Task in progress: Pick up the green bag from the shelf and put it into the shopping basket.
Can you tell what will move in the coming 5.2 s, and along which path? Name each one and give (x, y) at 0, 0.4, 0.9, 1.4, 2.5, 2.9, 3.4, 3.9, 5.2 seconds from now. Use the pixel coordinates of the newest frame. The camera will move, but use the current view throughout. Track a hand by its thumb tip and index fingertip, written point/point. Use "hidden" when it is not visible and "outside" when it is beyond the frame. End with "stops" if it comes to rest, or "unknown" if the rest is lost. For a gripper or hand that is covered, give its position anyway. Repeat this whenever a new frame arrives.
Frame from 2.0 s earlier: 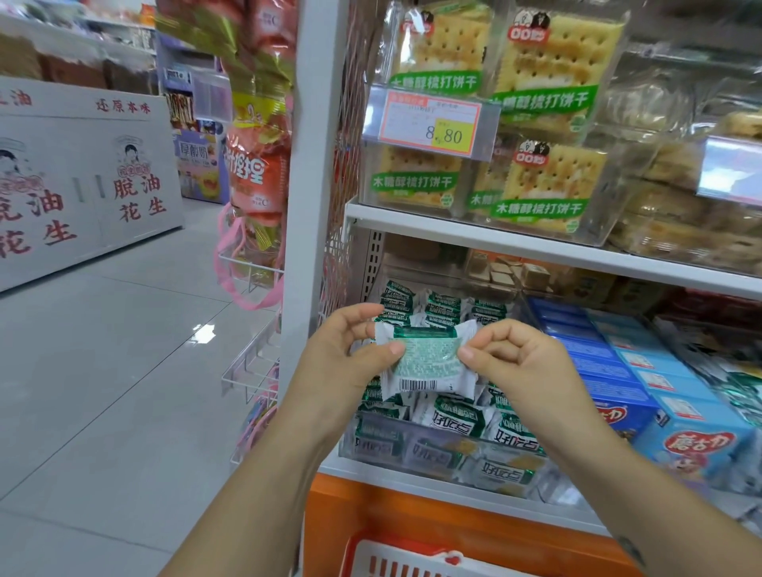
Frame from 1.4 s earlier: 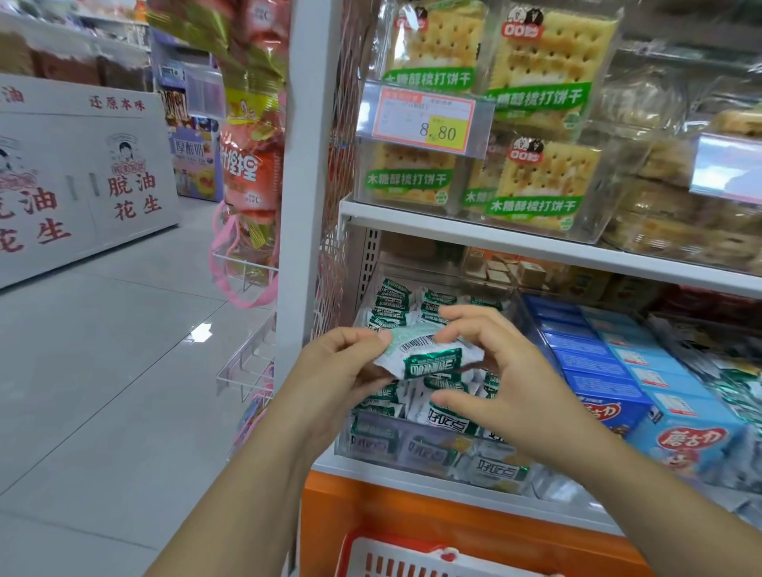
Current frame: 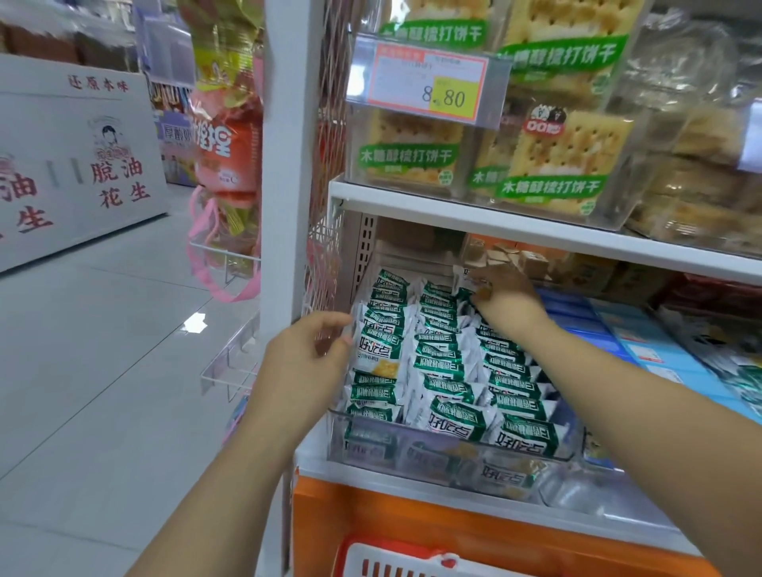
green and white cracker packet: (379, 347) (374, 345) (393, 317) (403, 328) (417, 342) (412, 337) (409, 347) (408, 375) (477, 291)
left hand: (346, 325)/(354, 312) (346, 325)/(356, 313) (392, 325)/(365, 259) (392, 330)/(405, 309) (382, 342)/(384, 329) (371, 344)/(378, 337) (388, 340)/(365, 283) (390, 338)/(399, 338) (349, 332)/(350, 311)
right hand: (477, 292)/(466, 275) (365, 358)/(376, 331) (387, 331)/(387, 290) (436, 314)/(447, 319) (447, 341)/(440, 336) (464, 314)/(447, 332) (441, 362)/(451, 359) (420, 393)/(414, 362) (481, 303)/(483, 276)

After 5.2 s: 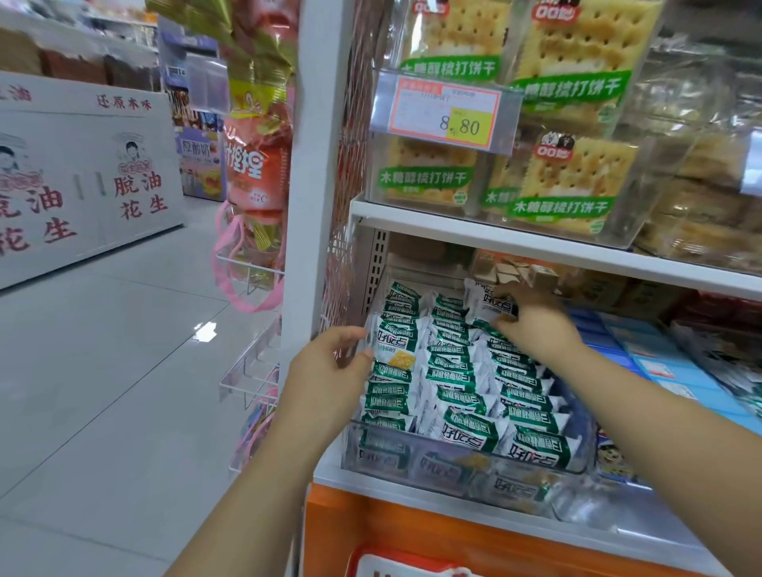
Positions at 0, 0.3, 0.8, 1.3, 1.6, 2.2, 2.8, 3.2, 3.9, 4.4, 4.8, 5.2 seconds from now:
green and white cracker packet: (394, 340) (394, 342) (394, 323) (427, 337) (435, 316) (410, 336) (400, 331) (402, 336) (427, 352) (459, 347) (499, 315) (502, 319)
left hand: (366, 343)/(366, 322) (367, 342)/(367, 323) (371, 340)/(363, 309) (404, 332)/(423, 337) (402, 320)/(424, 316) (372, 319)/(374, 336) (357, 328)/(362, 330) (403, 337)/(395, 306) (426, 343)/(408, 303) (422, 340)/(404, 300) (381, 341)/(371, 314) (372, 340)/(365, 316)
right hand: (493, 316)/(494, 289) (396, 343)/(395, 313) (398, 325)/(401, 303) (425, 352)/(436, 328) (447, 313)/(430, 303) (436, 332)/(422, 316) (426, 368)/(416, 357) (436, 355)/(427, 326) (465, 317)/(465, 308) (455, 368)/(460, 332) (507, 330)/(504, 311) (422, 322)/(417, 298)

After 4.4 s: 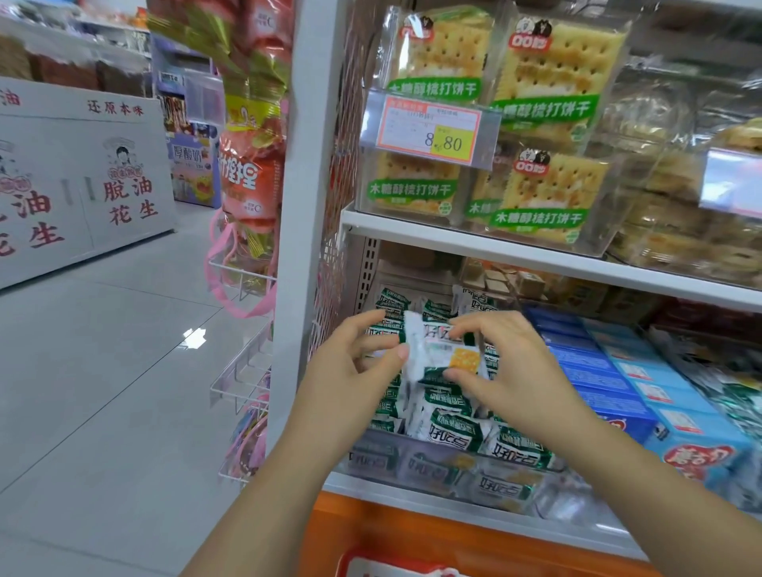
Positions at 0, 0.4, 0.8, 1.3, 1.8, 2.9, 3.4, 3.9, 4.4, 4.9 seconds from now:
green and white cracker packet: (443, 350) (484, 320) (487, 324) (492, 329) stops
green and white cracker packet: hidden (384, 339) (384, 339) (379, 325) (469, 382) (648, 453) (638, 469) (677, 463) (704, 468) (713, 478)
left hand: (408, 344)/(391, 305) (369, 346)/(360, 319) (361, 345)/(354, 321) (358, 343)/(355, 319) (441, 362)/(445, 348) (524, 387)/(492, 417) (506, 408)/(500, 422) (511, 414)/(507, 412) (531, 428)/(517, 374) (533, 419)/(524, 386)
right hand: (440, 371)/(445, 337) (492, 335)/(489, 316) (410, 327)/(405, 303) (386, 326)/(381, 302) (440, 395)/(447, 356) (602, 434)/(596, 470) (590, 442)/(618, 466) (608, 433)/(613, 457) (586, 445)/(608, 442) (587, 438)/(598, 432)

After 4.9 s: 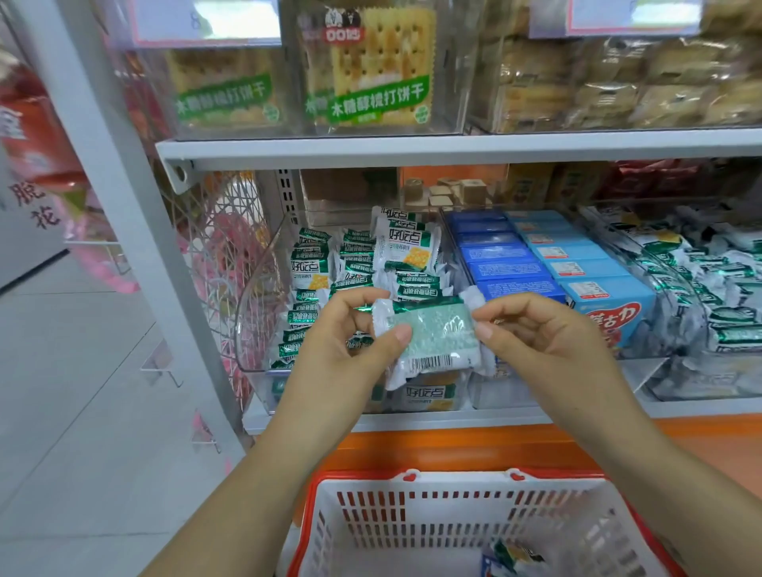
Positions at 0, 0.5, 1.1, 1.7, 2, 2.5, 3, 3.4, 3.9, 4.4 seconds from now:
green and white cracker packet: (433, 337) hidden (238, 275) (246, 243) (263, 239) stops
green and white cracker packet: (310, 269) (310, 269) (310, 269) (310, 269) (308, 267) (297, 250) (293, 285) (289, 287) (289, 277) (292, 285)
left hand: (409, 322)/(397, 292) (392, 301)/(407, 309) (297, 283)/(299, 256) (246, 300)/(241, 277) (245, 296)/(240, 274) (244, 292)/(230, 254) (270, 288)/(266, 266) (253, 266)/(259, 270) (248, 278)/(263, 271) (238, 306)/(262, 282)
right hand: (468, 328)/(471, 319) (426, 319)/(424, 283) (383, 282)/(384, 227) (356, 249)/(355, 208) (308, 269)/(302, 239) (293, 256)/(283, 228) (297, 281)/(295, 272) (292, 264)/(310, 269) (305, 280)/(312, 268) (325, 273)/(333, 277)

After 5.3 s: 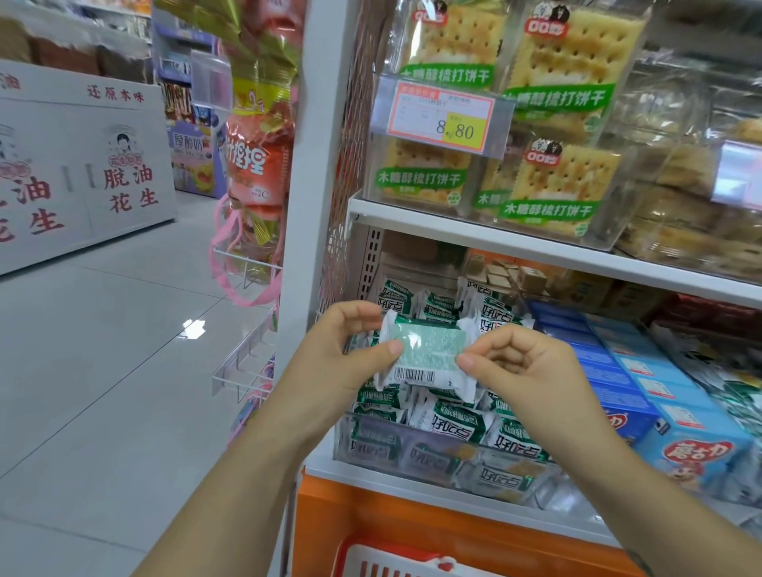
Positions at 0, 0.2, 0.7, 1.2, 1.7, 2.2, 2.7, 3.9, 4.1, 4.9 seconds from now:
green and white cracker packet: (426, 355) (432, 355) (432, 356) (452, 363) (472, 361) (510, 348) hidden hidden hidden hidden
green and white cracker packet: (394, 299) (394, 299) (394, 299) (394, 299) (394, 299) (394, 299) (384, 308) (459, 353) (447, 344) (453, 364)
left hand: (404, 342)/(394, 312) (407, 374)/(401, 341) (417, 349)/(416, 313) (435, 341)/(446, 335) (434, 355)/(432, 326) (365, 339)/(362, 309) (361, 336)/(358, 311) (422, 342)/(428, 343) (404, 334)/(410, 331) (408, 326)/(412, 341)
right hand: (454, 360)/(461, 360) (468, 360)/(469, 360) (462, 351)/(467, 340) (453, 364)/(459, 338) (460, 389)/(468, 338) (489, 367)/(497, 330) (386, 322)/(388, 286) (449, 375)/(446, 336) (471, 344)/(474, 334) (479, 328)/(472, 352)

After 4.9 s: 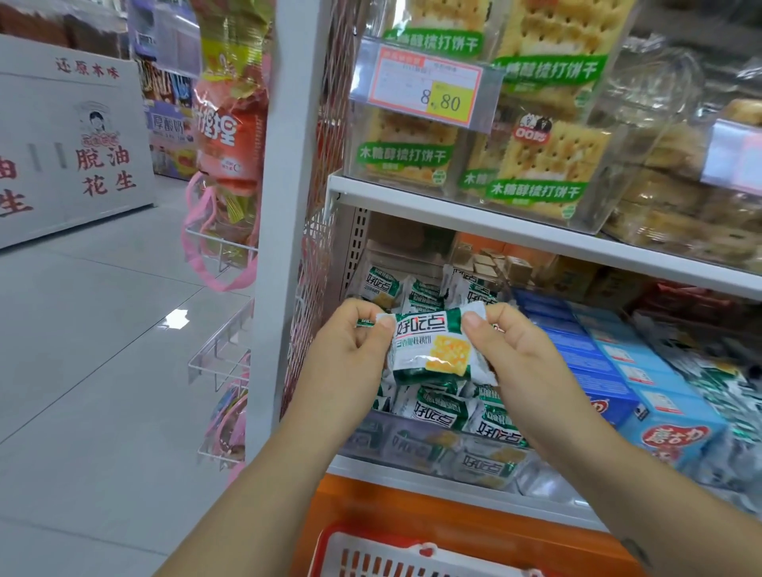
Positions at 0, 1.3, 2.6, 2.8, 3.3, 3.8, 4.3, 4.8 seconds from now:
green and white cracker packet: (433, 346) (402, 336) (430, 350) (435, 332) (505, 338) (507, 358) hidden hidden
left hand: (390, 310)/(394, 326) (362, 294)/(381, 325) (398, 320)/(402, 332) (416, 316)/(424, 318) (433, 342)/(438, 315) (342, 318)/(343, 287) (331, 317)/(336, 293) (327, 318)/(335, 294)
right hand: (463, 313)/(456, 337) (454, 301)/(442, 333) (429, 363)/(420, 331) (429, 352)/(434, 320) (493, 346)/(498, 315) (500, 359)/(491, 326) (376, 287)/(375, 256) (377, 283)/(376, 259)

